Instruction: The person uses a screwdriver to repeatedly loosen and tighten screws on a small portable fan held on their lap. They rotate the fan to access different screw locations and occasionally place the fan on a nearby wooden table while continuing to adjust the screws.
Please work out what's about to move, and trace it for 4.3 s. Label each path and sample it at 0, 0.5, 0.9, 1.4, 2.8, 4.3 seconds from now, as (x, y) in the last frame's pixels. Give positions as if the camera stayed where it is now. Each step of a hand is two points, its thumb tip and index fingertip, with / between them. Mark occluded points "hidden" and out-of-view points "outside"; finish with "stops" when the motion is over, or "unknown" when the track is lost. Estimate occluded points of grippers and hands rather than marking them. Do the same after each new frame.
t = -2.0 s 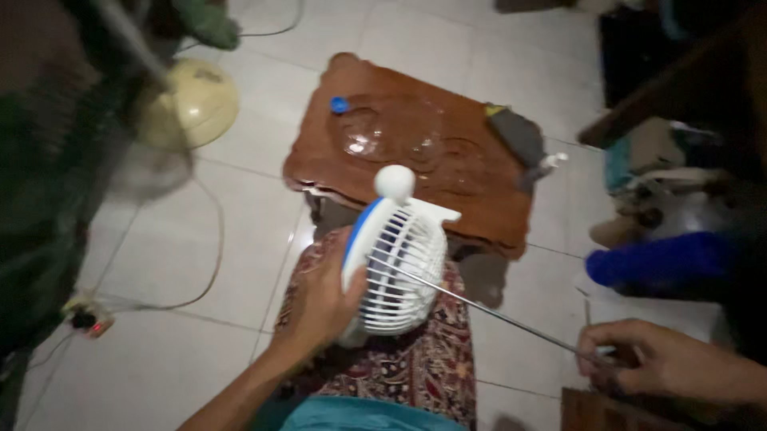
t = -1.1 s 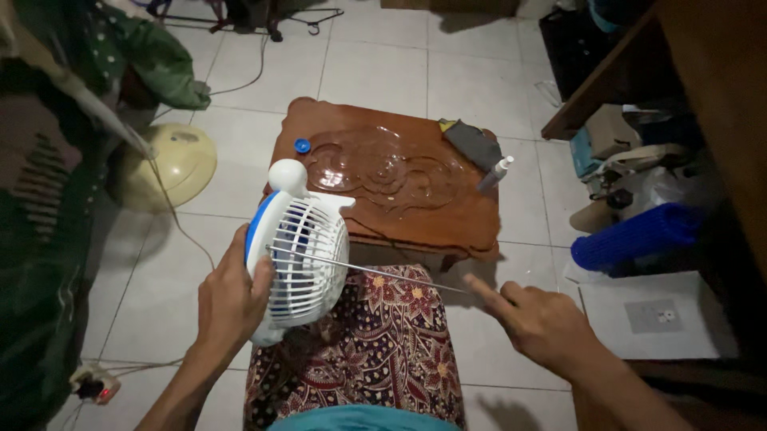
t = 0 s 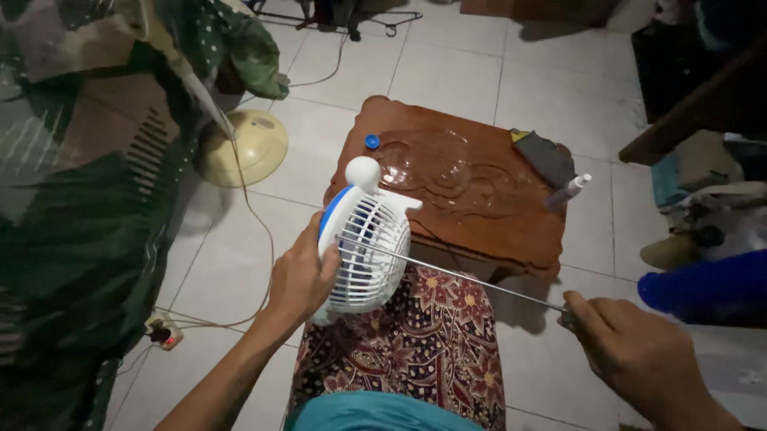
long screwdriver with green handle: (497, 289) (483, 306) (478, 310) (489, 304) (482, 314) (488, 304)
right hand: (570, 326)/(569, 295) (547, 349)/(547, 348) (557, 364)/(537, 352) (568, 348)/(563, 316) (560, 342)/(565, 368) (578, 349)/(580, 324)

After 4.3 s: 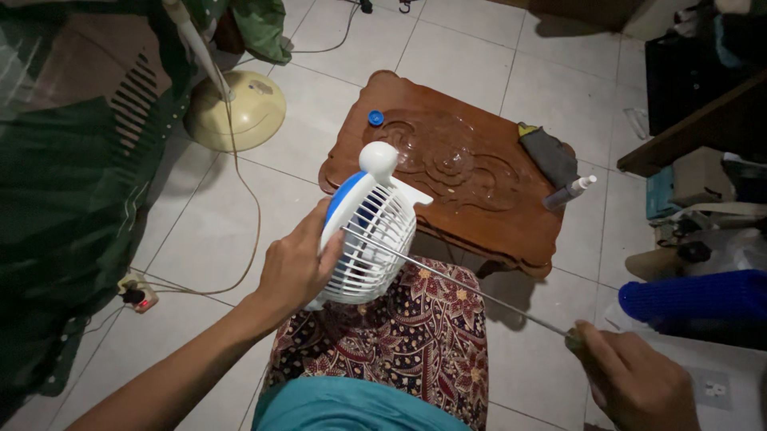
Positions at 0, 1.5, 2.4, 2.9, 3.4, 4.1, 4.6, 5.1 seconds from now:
long screwdriver with green handle: (491, 299) (484, 329) (482, 310) (487, 295) (478, 306) (485, 295) (492, 313) (488, 299)
right hand: (579, 354)/(585, 329) (560, 371)/(557, 401) (556, 374)/(550, 349) (584, 363)/(580, 340) (552, 367)/(549, 358) (572, 345)/(574, 316) (565, 357)/(560, 367) (567, 360)/(576, 329)

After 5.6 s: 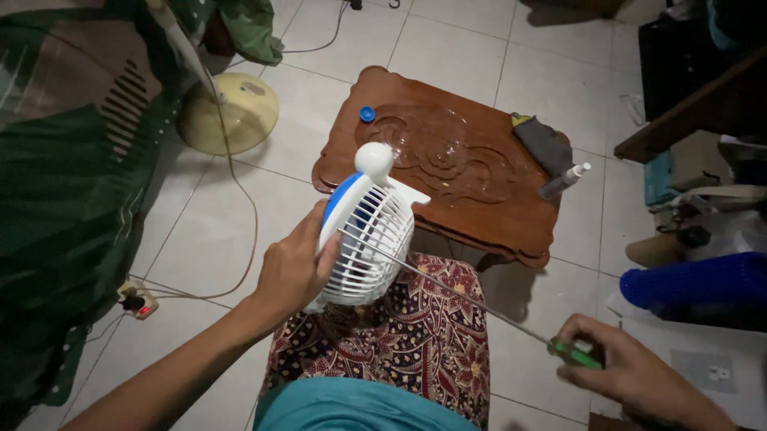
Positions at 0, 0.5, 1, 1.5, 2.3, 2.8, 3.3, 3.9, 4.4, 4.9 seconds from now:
small white and blue fan: (366, 237) (366, 238) (364, 240) (367, 246) (366, 242) (357, 249) (371, 267) (383, 250) (388, 212) (397, 179)
long screwdriver with green handle: (479, 305) (479, 308) (482, 304) (489, 323) (487, 305) (466, 235) (489, 166) (469, 152) stops
left hand: (337, 239)/(326, 199) (337, 242)/(324, 200) (340, 241)/(328, 201) (346, 250)/(333, 210) (340, 235)/(326, 196) (325, 233)/(320, 202) (330, 242)/(337, 218) (340, 226)/(352, 220) (337, 208)/(351, 208) (346, 186)/(360, 191)
right hand: (550, 369)/(559, 346) (554, 355)/(552, 354) (560, 367)/(559, 344) (571, 361)/(576, 375) (565, 371)/(568, 355) (488, 321)/(484, 321) (473, 257)/(473, 240) (459, 228)/(454, 228) (477, 203)/(481, 209) (476, 202)/(484, 203)

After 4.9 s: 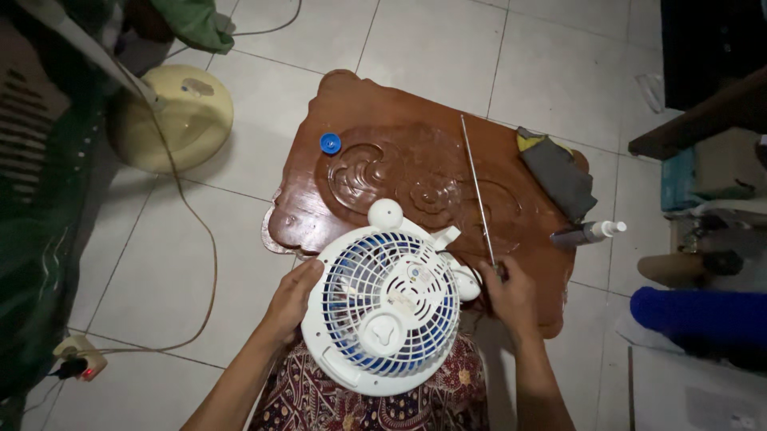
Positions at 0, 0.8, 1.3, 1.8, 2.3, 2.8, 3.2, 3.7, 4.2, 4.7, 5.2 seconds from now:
small white and blue fan: (382, 305) (391, 273) (404, 234) (403, 229) stops
blue bottle cap: (330, 144) (330, 144) (330, 144) (330, 144) (330, 144) (330, 144) (338, 162) (360, 212) (396, 335) outside outside
left hand: (318, 265)/(338, 263) (331, 242)/(349, 240) (341, 222)/(355, 218) (340, 220)/(354, 217) (331, 210)/(338, 215) (342, 172)/(320, 144) (343, 173)/(333, 150) (369, 232)/(358, 198) (405, 356)/(393, 302) outside/(406, 407) outside
right hand: (484, 266)/(493, 262) (489, 268)/(499, 263) (488, 264)/(500, 262) (488, 266)/(502, 260) (494, 234)/(516, 226) (364, 181)/(372, 166) (351, 188)/(358, 177) (375, 230)/(384, 209) (416, 352)/(428, 331) outside/(434, 423) outside

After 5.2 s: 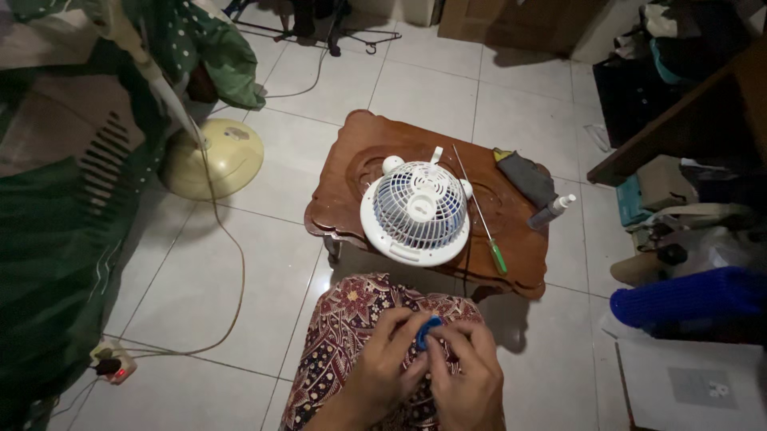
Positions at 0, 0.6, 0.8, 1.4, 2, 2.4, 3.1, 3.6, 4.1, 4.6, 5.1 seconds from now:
blue bottle cap: (428, 332) (421, 320) (411, 309) (364, 248) (340, 207) (344, 209) stops
tiny metal screw: hidden hidden (428, 322) (403, 287) hidden hidden hidden hidden hidden (425, 283) (425, 286)
left hand: (428, 356)/(426, 311) (427, 343)/(420, 305) (420, 334)/(410, 298) (375, 278)/(360, 251) (350, 235)/(337, 215) (351, 235)/(340, 215) (349, 235)/(334, 213) (379, 283)/(373, 275) (414, 285)/(407, 285) (416, 284)/(417, 288) (414, 280)/(417, 286)
right hand: (432, 339)/(437, 327) (436, 334)/(440, 325) (437, 327)/(436, 320) (414, 285)/(410, 278) (396, 278)/(397, 281) (420, 280)/(425, 281) (441, 277)/(445, 275) (436, 280)/(440, 279) (428, 282)/(430, 280) stops

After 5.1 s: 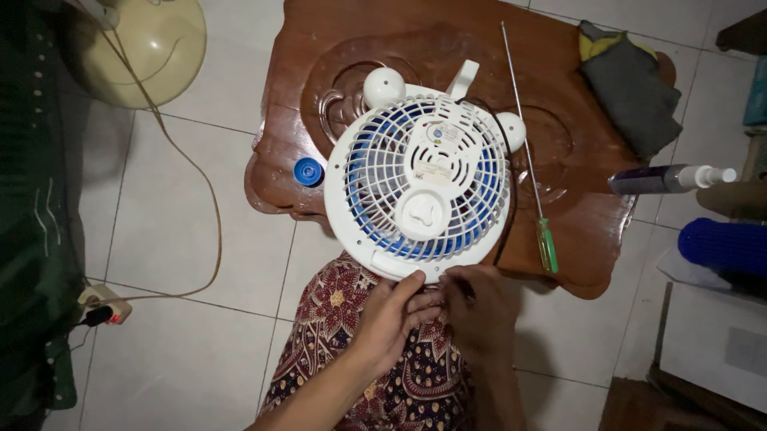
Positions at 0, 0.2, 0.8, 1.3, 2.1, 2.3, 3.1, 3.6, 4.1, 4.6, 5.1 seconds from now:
tiny metal screw: (438, 280) (437, 283) (437, 291) (447, 311) (447, 297) (446, 287) hidden hidden hidden hidden hidden
left hand: (421, 274)/(427, 269) (416, 273)/(423, 268) (422, 306)/(424, 298) (440, 318)/(443, 305) (436, 303)/(444, 298) (437, 298)/(445, 290) (409, 299)/(404, 256) stops
right hand: (446, 281)/(451, 273) (447, 280)/(454, 273) (442, 298)/(448, 287) (448, 320)/(455, 306) (452, 309)/(458, 293) (461, 294)/(465, 282) (439, 264)/(441, 253) (434, 266)/(436, 254) (433, 268)/(435, 260) (433, 268)/(435, 259) (509, 249)/(515, 243)

